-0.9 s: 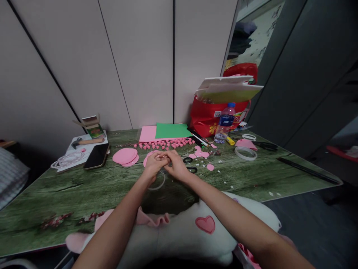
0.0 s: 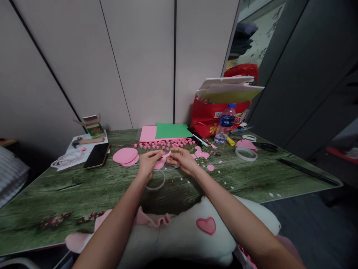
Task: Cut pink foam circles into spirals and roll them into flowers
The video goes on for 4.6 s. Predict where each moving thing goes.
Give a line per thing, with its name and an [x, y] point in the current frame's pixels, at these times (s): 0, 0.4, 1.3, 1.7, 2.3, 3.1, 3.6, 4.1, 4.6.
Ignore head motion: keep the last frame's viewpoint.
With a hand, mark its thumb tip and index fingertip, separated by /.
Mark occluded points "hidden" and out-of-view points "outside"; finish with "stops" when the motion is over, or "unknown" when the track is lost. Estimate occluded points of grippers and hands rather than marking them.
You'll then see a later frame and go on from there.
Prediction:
thin white tape roll: [155, 180] [155, 180] [155, 180] [155, 180] [155, 180] [155, 180] [155, 183] [152, 175] [150, 174]
black-handled scissors: [178, 167] [178, 167] [178, 167] [178, 167] [178, 167] [186, 166] [186, 165] [177, 159] [169, 167]
left hand: [164, 153]/[164, 151] [167, 155]/[166, 152] [171, 159]/[167, 156] stops
right hand: [170, 153]/[171, 150] [169, 155]/[171, 152] [169, 155]/[169, 151] [168, 156]/[168, 150] [169, 156]/[168, 148] [191, 164]/[185, 160] [192, 168]/[183, 162] [180, 165]/[173, 153] [169, 176]/[164, 165]

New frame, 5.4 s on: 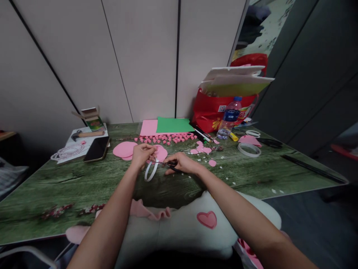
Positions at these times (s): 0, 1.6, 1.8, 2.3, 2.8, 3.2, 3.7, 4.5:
small rolled pink foam flower: hidden hidden hidden [167, 161] [167, 153] [167, 152] [167, 148] [169, 150]
thin white tape roll: [151, 170] [159, 175] stops
black-handled scissors: [169, 164] [181, 164] [181, 167] stops
left hand: [160, 148]/[156, 150] [164, 161]/[162, 161] [165, 161]/[162, 161] [172, 164]/[168, 164] [167, 153]/[166, 154] [169, 154]/[167, 154] [167, 148]/[166, 150] [169, 150]/[168, 148]
right hand: [166, 175]/[166, 169] [184, 162]/[180, 163] [179, 165]/[178, 166] [177, 165]/[176, 168] [169, 158]/[168, 147] [170, 158]/[168, 146] [166, 154]/[168, 146] [168, 152]/[171, 146]

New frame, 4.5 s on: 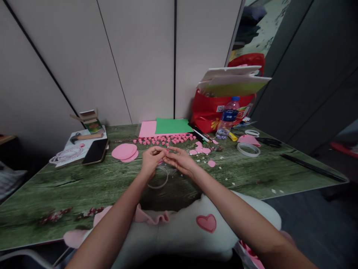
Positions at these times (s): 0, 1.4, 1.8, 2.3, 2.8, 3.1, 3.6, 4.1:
right hand: [166, 154]/[169, 147] [167, 153]/[168, 154] [167, 153]/[168, 154] [168, 154]/[170, 151] [168, 153]/[170, 152] stops

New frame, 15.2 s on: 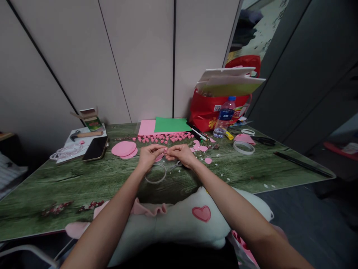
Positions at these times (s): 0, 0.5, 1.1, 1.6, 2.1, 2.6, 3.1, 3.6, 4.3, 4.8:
left hand: [165, 150]/[165, 148] [166, 150]/[165, 148] [164, 150]/[164, 148] [164, 151]/[164, 148] [165, 151]/[164, 149] [159, 147]/[159, 143] [161, 148]/[162, 145] [163, 149]/[164, 146] [164, 150]/[163, 151] [165, 152]/[164, 151]
right hand: [167, 152]/[166, 153] [166, 152]/[165, 153] [166, 153]/[166, 153] [166, 152]/[166, 153] [167, 153]/[167, 154] [177, 149]/[177, 148] [167, 152]/[164, 150] [169, 150]/[167, 149] [165, 153]/[162, 149] [164, 155]/[162, 148]

